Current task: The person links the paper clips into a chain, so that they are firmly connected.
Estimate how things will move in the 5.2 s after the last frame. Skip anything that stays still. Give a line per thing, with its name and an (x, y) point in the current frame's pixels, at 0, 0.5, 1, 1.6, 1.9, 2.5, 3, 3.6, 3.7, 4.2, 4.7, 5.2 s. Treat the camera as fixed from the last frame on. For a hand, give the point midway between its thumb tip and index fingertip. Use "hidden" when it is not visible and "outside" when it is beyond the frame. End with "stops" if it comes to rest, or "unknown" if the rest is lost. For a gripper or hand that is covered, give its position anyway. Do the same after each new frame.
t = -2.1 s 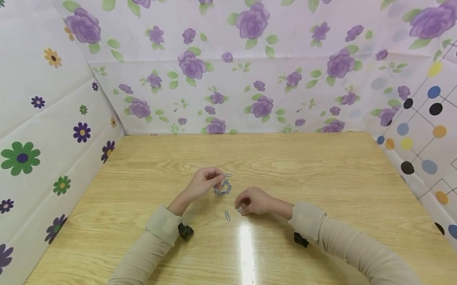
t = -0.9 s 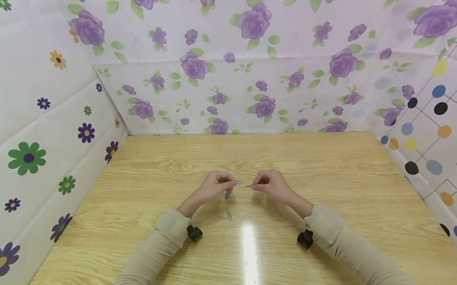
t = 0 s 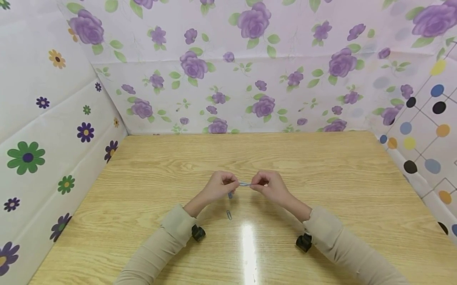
blue paper clip chain: (231, 192) (231, 193) (231, 193) (225, 187) (222, 188) (220, 190) (220, 190) (222, 189) (222, 189) (223, 190) (225, 191) (227, 193)
blue paper clip: (229, 215) (229, 215) (229, 215) (229, 215) (229, 215) (229, 215) (231, 214) (234, 214) (235, 214) (239, 210) (249, 199) (257, 190)
left hand: (236, 184) (241, 180) (240, 183) (222, 180) (216, 182) (214, 184) (215, 184) (218, 184) (218, 184) (223, 184) (228, 184) (234, 184)
right hand: (248, 185) (249, 183) (247, 183) (238, 200) (231, 208) (224, 210) (226, 211) (232, 212) (232, 212) (238, 209) (247, 198) (254, 187)

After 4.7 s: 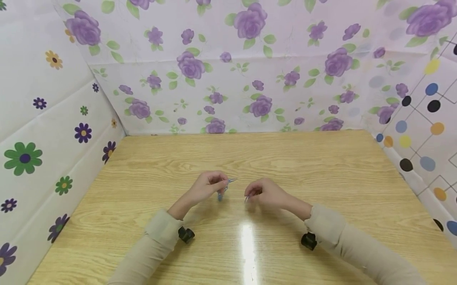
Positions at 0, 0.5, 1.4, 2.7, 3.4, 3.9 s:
blue paper clip chain: (223, 190) (224, 193) (227, 193) (232, 195) (232, 195) (240, 185)
blue paper clip: (246, 198) (254, 189) (256, 185) (251, 182) (249, 183) (248, 184)
left hand: (225, 183) (231, 184) (235, 184) (244, 182) (241, 183) (238, 184)
right hand: (244, 197) (252, 186) (250, 185) (252, 182) (251, 184) (250, 185)

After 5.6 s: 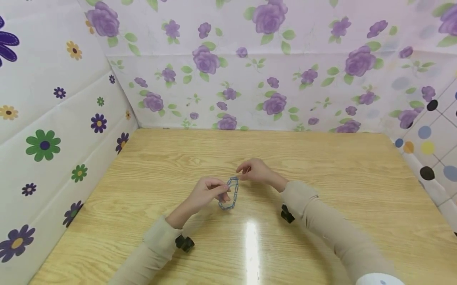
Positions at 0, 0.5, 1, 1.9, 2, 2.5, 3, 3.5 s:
blue paper clip chain: (230, 195) (228, 196) (228, 195) (248, 188) (250, 188) (253, 188) (256, 189) (261, 189)
left hand: (226, 188) (223, 187) (224, 185) (241, 178) (244, 178) (248, 179) (246, 179) (251, 180)
right hand: (235, 174) (227, 179) (231, 180) (252, 173) (254, 173) (256, 175) (260, 177) (271, 179)

